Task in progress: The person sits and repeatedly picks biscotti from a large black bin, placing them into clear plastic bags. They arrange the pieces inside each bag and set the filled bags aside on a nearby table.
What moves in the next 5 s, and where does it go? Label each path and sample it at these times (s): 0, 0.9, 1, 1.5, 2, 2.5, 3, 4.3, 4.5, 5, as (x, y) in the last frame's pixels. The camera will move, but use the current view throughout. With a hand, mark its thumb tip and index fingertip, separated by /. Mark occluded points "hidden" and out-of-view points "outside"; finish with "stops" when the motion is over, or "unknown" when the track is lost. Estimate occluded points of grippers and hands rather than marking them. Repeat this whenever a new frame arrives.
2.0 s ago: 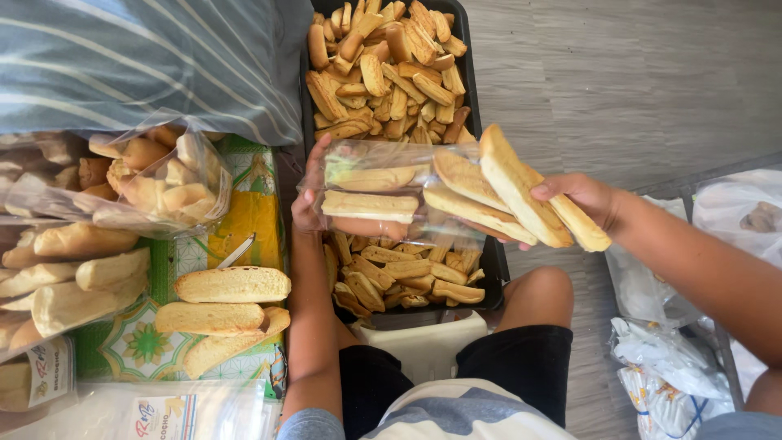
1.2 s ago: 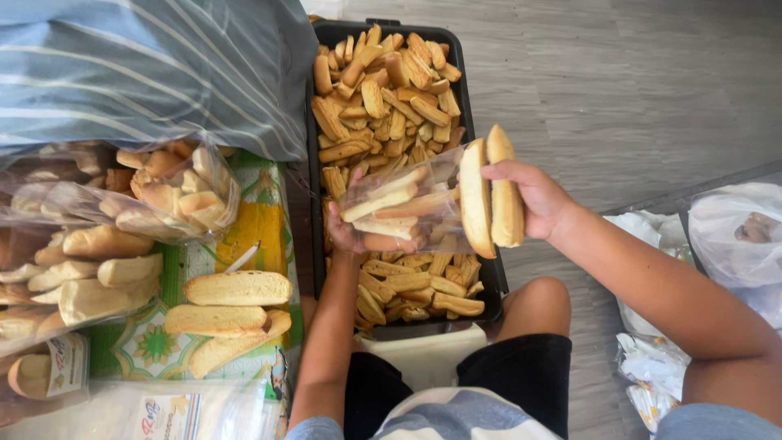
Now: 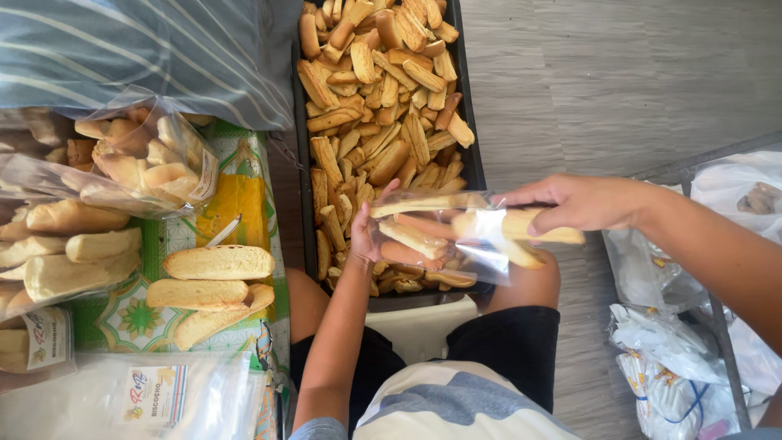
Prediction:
clear plastic bag of biscotti: (430, 235) (426, 228) (429, 227) (417, 240) (413, 242) (406, 208) (433, 233) (444, 238) (454, 257) (446, 249)
handful of biscotti: (513, 227) (472, 215) (459, 211) (435, 238) (440, 226) (406, 198) (424, 218) (430, 224) (433, 232) (427, 225)
left hand: (363, 195)/(401, 176) (349, 204)/(390, 174) (352, 209)/(393, 170) (344, 211)/(383, 168) (331, 217)/(376, 165) (335, 207)/(377, 165) (368, 211)/(414, 188) (376, 210)/(410, 187) (380, 219)/(420, 187) (374, 215)/(406, 178)
right hand: (527, 230)/(490, 201) (495, 230)/(490, 201) (494, 232)/(486, 212) (479, 270)/(476, 252) (474, 258)/(475, 234) (447, 223)/(437, 189) (467, 247)/(456, 237) (458, 285)/(443, 247) (454, 295)/(455, 274) (457, 253)/(445, 230)

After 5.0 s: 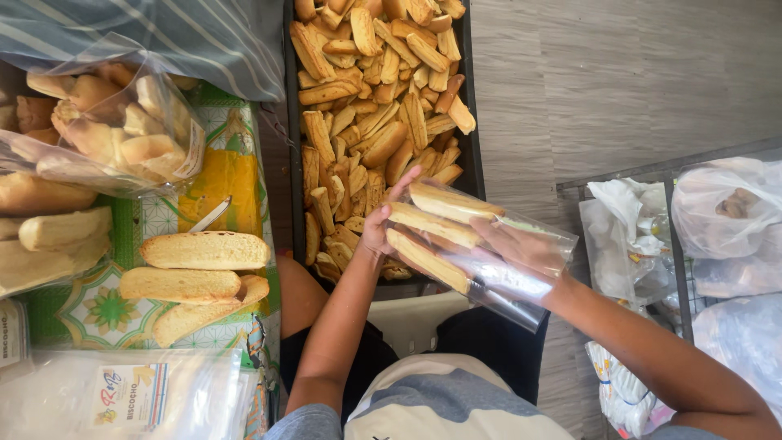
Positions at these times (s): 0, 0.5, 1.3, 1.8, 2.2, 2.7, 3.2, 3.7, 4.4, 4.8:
clear plastic bag of biscotti: (464, 248) (455, 251) (449, 240) (452, 253) (448, 247) (400, 203) (396, 215) (390, 199) (406, 198) (424, 227)
handful of biscotti: (442, 220) (437, 226) (421, 215) (419, 224) (417, 217) hidden hidden hidden hidden hidden
single biscotti piece: hidden hidden hidden hidden hidden hidden hidden (465, 192) (585, 208) (471, 206)
left hand: (388, 207)/(419, 167) (372, 211)/(416, 165) (364, 206)/(400, 157) (362, 210)/(401, 159) (362, 208)/(401, 155) (306, 173)/(352, 130) (301, 167)/(351, 126) (301, 166)/(351, 124) (304, 178)/(348, 135) (334, 203)/(368, 141)
right hand: (477, 254)/(467, 229) (467, 289)/(446, 271) (475, 234)/(481, 222) (467, 249)/(473, 209) (470, 238)/(476, 215) (522, 155)/(521, 145) (392, 247)/(393, 205) (474, 196)/(477, 181) (610, 259)/(629, 224) (483, 228)/(482, 206)

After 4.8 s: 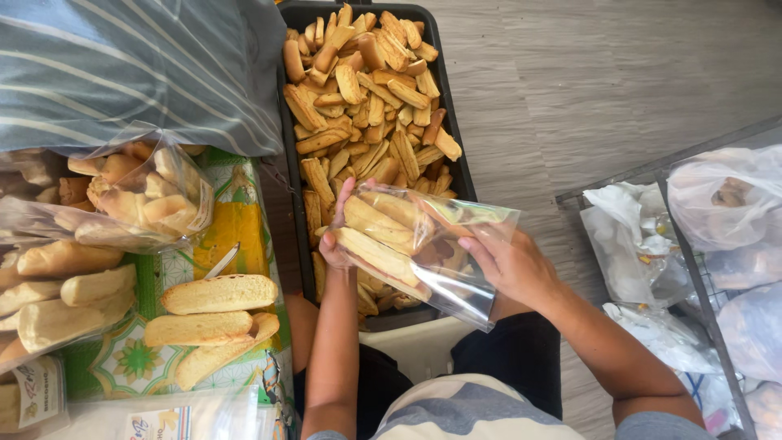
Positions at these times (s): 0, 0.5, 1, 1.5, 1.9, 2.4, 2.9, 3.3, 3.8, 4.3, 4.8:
clear plastic bag of biscotti: (413, 248) (418, 260) (433, 255) (464, 270) (474, 265) (450, 259) (435, 261) (423, 243) (418, 255) stops
single biscotti piece: (450, 222) (457, 221) (470, 219) (466, 225) (458, 217) (441, 207) hidden hidden hidden hidden hidden
left hand: (327, 235)/(354, 178) (329, 235)/(360, 179) (339, 227)/(373, 176) (372, 282)/(379, 184) (388, 274)/(392, 184) (367, 240)/(399, 189) (359, 218)/(403, 193) (363, 194)/(417, 178) (334, 204)/(391, 183) stops
right hand: (463, 241)/(459, 221) (490, 252)/(493, 236) (514, 250)/(511, 234) (517, 249)/(515, 225) (506, 241)/(507, 220) (484, 225)/(471, 203) (480, 233)/(463, 217) (495, 288)/(492, 272) (488, 346)/(497, 327) (492, 322)/(507, 308) (459, 342)/(464, 331)

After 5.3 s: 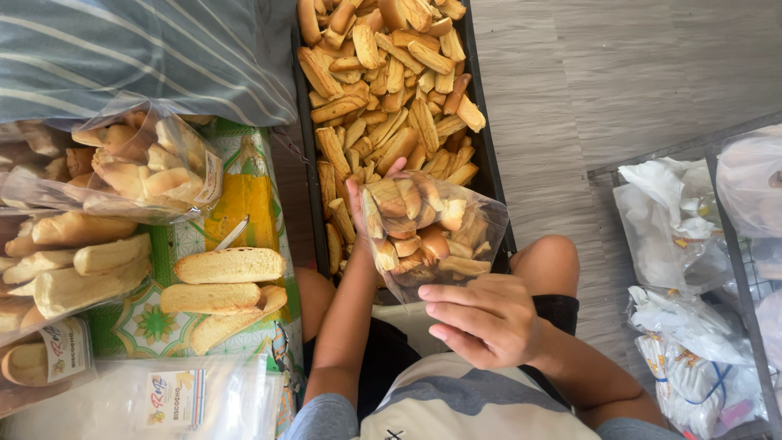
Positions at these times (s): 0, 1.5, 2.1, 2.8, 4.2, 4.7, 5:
clear plastic bag of biscotti: (428, 232) (428, 236) (458, 275) outside hidden outside outside
left hand: (344, 177)/(406, 161) (346, 179)/(406, 165) (364, 248)/(417, 235) outside unknown
right hand: (435, 326)/(436, 308) (486, 268)/(495, 245) (527, 349)/(538, 338) outside outside outside outside

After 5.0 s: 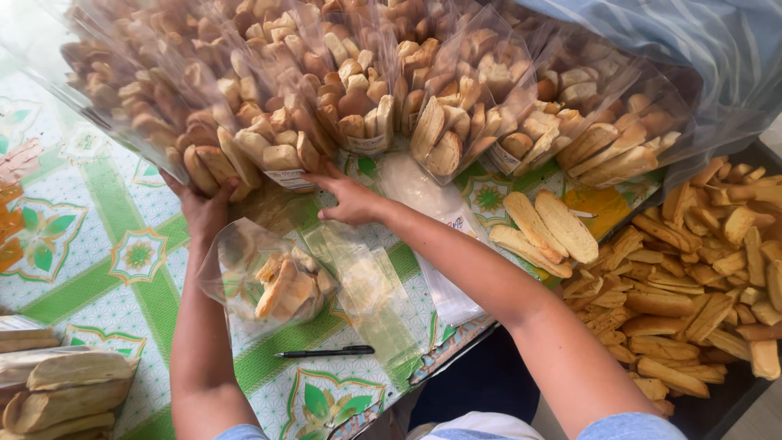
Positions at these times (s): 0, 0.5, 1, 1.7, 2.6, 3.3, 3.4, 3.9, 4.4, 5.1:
clear plastic bag of biscotti: (208, 161) (224, 144) (236, 137) (236, 143) (236, 143) hidden hidden hidden hidden hidden
empty clear plastic bag with label: (434, 226) (434, 226) (434, 226) (434, 226) (451, 237) (765, 418) (738, 402) (698, 325) (711, 366) (738, 374)
labelled bag of biscotti: (281, 147) (289, 127) (289, 127) (289, 127) (289, 127) hidden hidden hidden hidden hidden
labelled bag of biscotti: (363, 115) (358, 115) (342, 102) (353, 100) (353, 100) hidden hidden hidden hidden hidden
left hand: (243, 165)/(149, 147) (245, 171)/(119, 148) (274, 144)/(195, 116) (228, 238)/(220, 224) (541, 382)/(544, 381) outside outside (757, 313)/(757, 342) (771, 374)/(769, 372) (771, 361)/(777, 358)
right hand: (306, 223)/(283, 162) (339, 180)/(370, 117) (338, 146)/(367, 74) (446, 169)/(449, 143) (518, 242)/(519, 241) outside outside (778, 338)/(762, 338) outside outside

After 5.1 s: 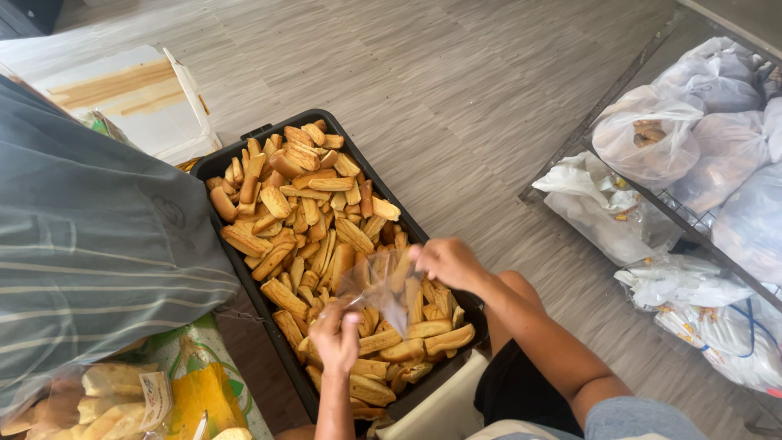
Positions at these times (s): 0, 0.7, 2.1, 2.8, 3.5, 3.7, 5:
empty clear plastic bag with label: (385, 291) (389, 294) (441, 331) (466, 332) (468, 322) (460, 332) (455, 333)
left hand: (363, 309)/(361, 303) (392, 335)/(404, 287) (360, 306)/(355, 283) (381, 319)/(377, 294) (383, 322)/(384, 295) (383, 316)/(384, 288) (378, 374)/(375, 283)
right hand: (410, 269)/(411, 274) (355, 310)/(340, 288) (389, 324)/(393, 350) (398, 323)/(397, 320) (400, 311)/(399, 319) (397, 330)/(394, 348) (375, 331)/(381, 311)

